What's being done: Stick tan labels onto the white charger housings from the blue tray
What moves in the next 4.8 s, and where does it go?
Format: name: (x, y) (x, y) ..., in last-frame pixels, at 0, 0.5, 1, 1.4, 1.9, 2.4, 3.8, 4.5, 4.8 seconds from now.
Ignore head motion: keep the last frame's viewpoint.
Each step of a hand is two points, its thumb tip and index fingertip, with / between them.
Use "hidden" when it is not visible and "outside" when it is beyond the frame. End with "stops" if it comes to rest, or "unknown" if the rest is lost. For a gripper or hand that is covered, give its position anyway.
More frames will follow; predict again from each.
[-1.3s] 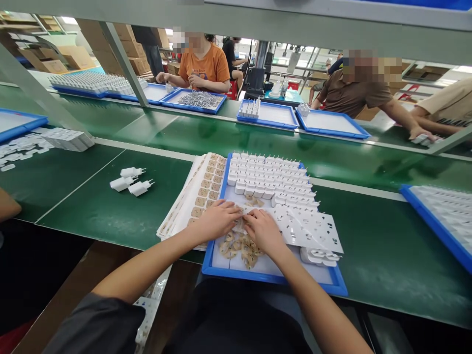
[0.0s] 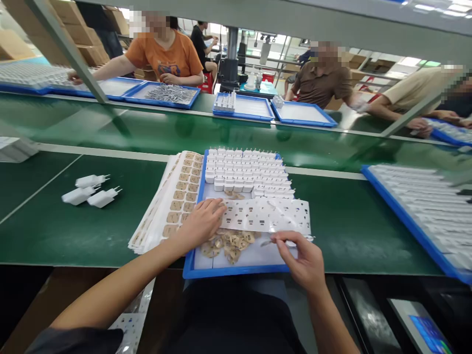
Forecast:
white charger housing: hidden hidden (292, 250) (267, 257) (255, 249) (249, 256) (247, 255) (247, 251) (247, 249)
tan label: (267, 242) (320, 269) (305, 265) (277, 280) (265, 300) (255, 258) (250, 256) stops
left hand: (224, 221)/(229, 211) (291, 247)/(309, 242) (284, 256)/(285, 242) (262, 270)/(263, 243) (244, 254)/(254, 234) (253, 271)/(253, 242) (254, 268)/(253, 243) (249, 263)/(244, 245) (248, 260)/(247, 250)
right hand: (280, 239)/(275, 239) (332, 270)/(331, 268) (314, 262)/(313, 261) (284, 270)/(283, 270) (268, 284)/(268, 283) (264, 249)/(264, 249) (256, 250)/(259, 251) (255, 247)/(250, 243) (247, 252)/(251, 245)

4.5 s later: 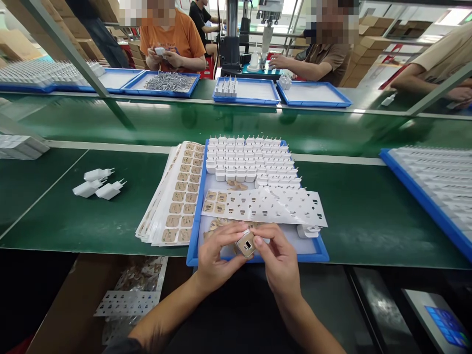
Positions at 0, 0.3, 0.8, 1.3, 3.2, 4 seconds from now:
white charger housing: (246, 243) (246, 241) (246, 241) (237, 235) (107, 172) (108, 174)
left hand: (249, 253)/(244, 236) (249, 251)/(246, 242) (248, 250)/(246, 243) (238, 244)/(232, 228) (124, 170)/(98, 160) (226, 193)/(225, 191)
right hand: (255, 238)/(250, 234) (247, 243)/(251, 236) (254, 239)/(251, 239) (259, 250)/(256, 252) (260, 236)/(253, 232) (258, 185)/(248, 185)

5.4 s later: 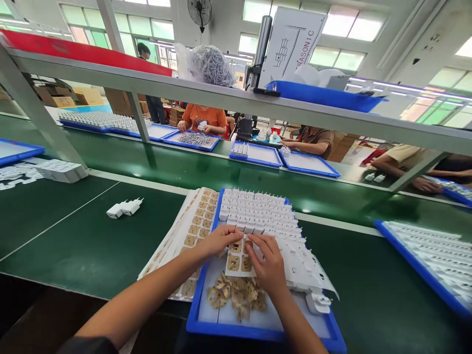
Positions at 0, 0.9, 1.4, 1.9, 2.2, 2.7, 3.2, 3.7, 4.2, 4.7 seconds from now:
white charger housing: hidden hidden (329, 303) (329, 303) (329, 303) (307, 299) (287, 290) (260, 267) (252, 265) (256, 266)
white label backing sheet: (279, 262) (267, 252) (292, 251) (259, 209) (260, 218) (263, 226) stops
tan label: hidden (277, 254) (325, 300) (315, 255) (314, 267) (311, 313) (293, 324) (251, 299) (247, 289) (250, 288)
left hand: (246, 234)/(238, 243) (239, 224)/(233, 230) (277, 222)/(272, 227) (237, 196)/(234, 199) (229, 203)/(227, 203) (293, 332)/(297, 304) (269, 312)/(267, 287) (248, 305)/(252, 262) (243, 299)/(248, 271) (244, 300)/(249, 273)
right hand: (250, 246)/(246, 237) (286, 262)/(283, 261) (331, 301)/(328, 302) (328, 257)/(325, 261) (327, 268)/(323, 270) (324, 314)/(320, 316) (307, 316)/(305, 318) (258, 289)/(254, 286) (255, 281)/(254, 278) (258, 280)/(257, 277)

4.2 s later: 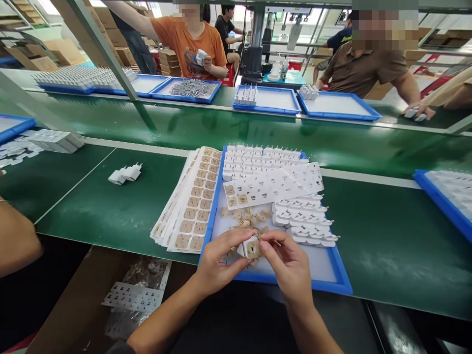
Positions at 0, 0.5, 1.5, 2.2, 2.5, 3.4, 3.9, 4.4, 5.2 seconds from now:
white charger housing: (248, 247) (253, 249) (249, 249) (247, 246) (248, 243) (247, 249) (232, 232) (153, 184) (140, 172)
tan label: (253, 249) (256, 248) (252, 249) (248, 246) (249, 243) (249, 254) (255, 277) hidden hidden
left hand: (249, 256)/(254, 233) (250, 257)/(254, 235) (250, 257)/(254, 235) (247, 253)/(244, 233) (247, 251)/(242, 232) (248, 255)/(243, 245) (233, 239)/(225, 219) (153, 188)/(149, 180) (189, 173)/(188, 169)
right hand: (262, 242)/(260, 239) (265, 241)/(264, 238) (259, 243)/(259, 239) (253, 245)/(250, 236) (248, 245)/(253, 233) (256, 247)/(254, 243) (264, 256)/(260, 259) (267, 242)/(263, 233) (264, 231)/(256, 223)

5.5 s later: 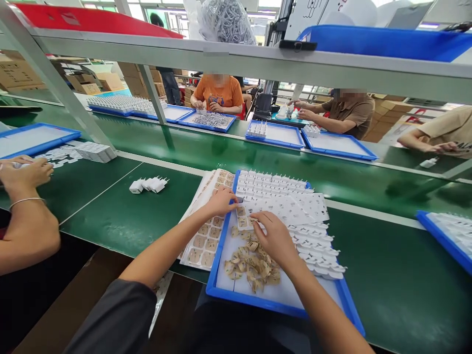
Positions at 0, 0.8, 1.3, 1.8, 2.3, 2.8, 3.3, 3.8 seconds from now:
white charger housing: hidden hidden hidden (286, 256) (266, 268) (268, 270) stops
tan label: hidden hidden (316, 244) (303, 278) (276, 301) (277, 275) (274, 274) (271, 275)
left hand: (240, 206)/(238, 206) (242, 210)/(245, 210) (269, 227)/(274, 218) (289, 270)/(282, 249) (269, 279)/(268, 257) (268, 280)/(269, 257) stops
right hand: (256, 221)/(248, 217) (246, 213)/(239, 214) (327, 248)/(326, 245) (316, 278)/(315, 277) (284, 287)/(283, 288) (287, 272)/(288, 272) (284, 269)/(285, 270) (277, 270)/(280, 270)

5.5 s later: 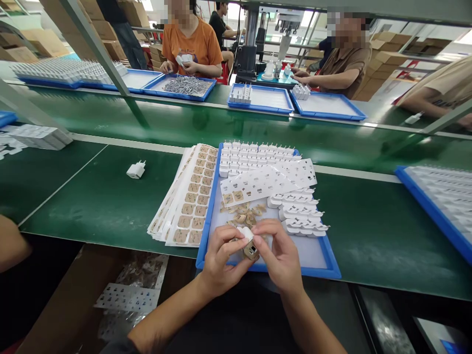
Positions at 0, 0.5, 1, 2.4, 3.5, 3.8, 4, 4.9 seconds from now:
white charger housing: (247, 240) (193, 209) (146, 175) (137, 165) stops
tan label: (251, 250) (260, 219) hidden hidden hidden hidden hidden hidden
tan label: hidden hidden hidden (229, 184) (237, 188) (237, 189) (241, 192) (278, 252)
left hand: (252, 250)/(249, 243) (198, 214)/(193, 196) (149, 181)/(141, 176) (239, 188)/(236, 189) (246, 194)/(245, 186) (246, 194)/(244, 187) (245, 194)/(243, 188) (274, 206)/(279, 195)
right hand: (257, 238)/(253, 235) (263, 228)/(259, 221) (261, 219)/(254, 213) (244, 190)/(236, 187) (246, 197)/(246, 196) (247, 198)/(246, 194) (250, 198)/(247, 192) (289, 251)/(282, 248)

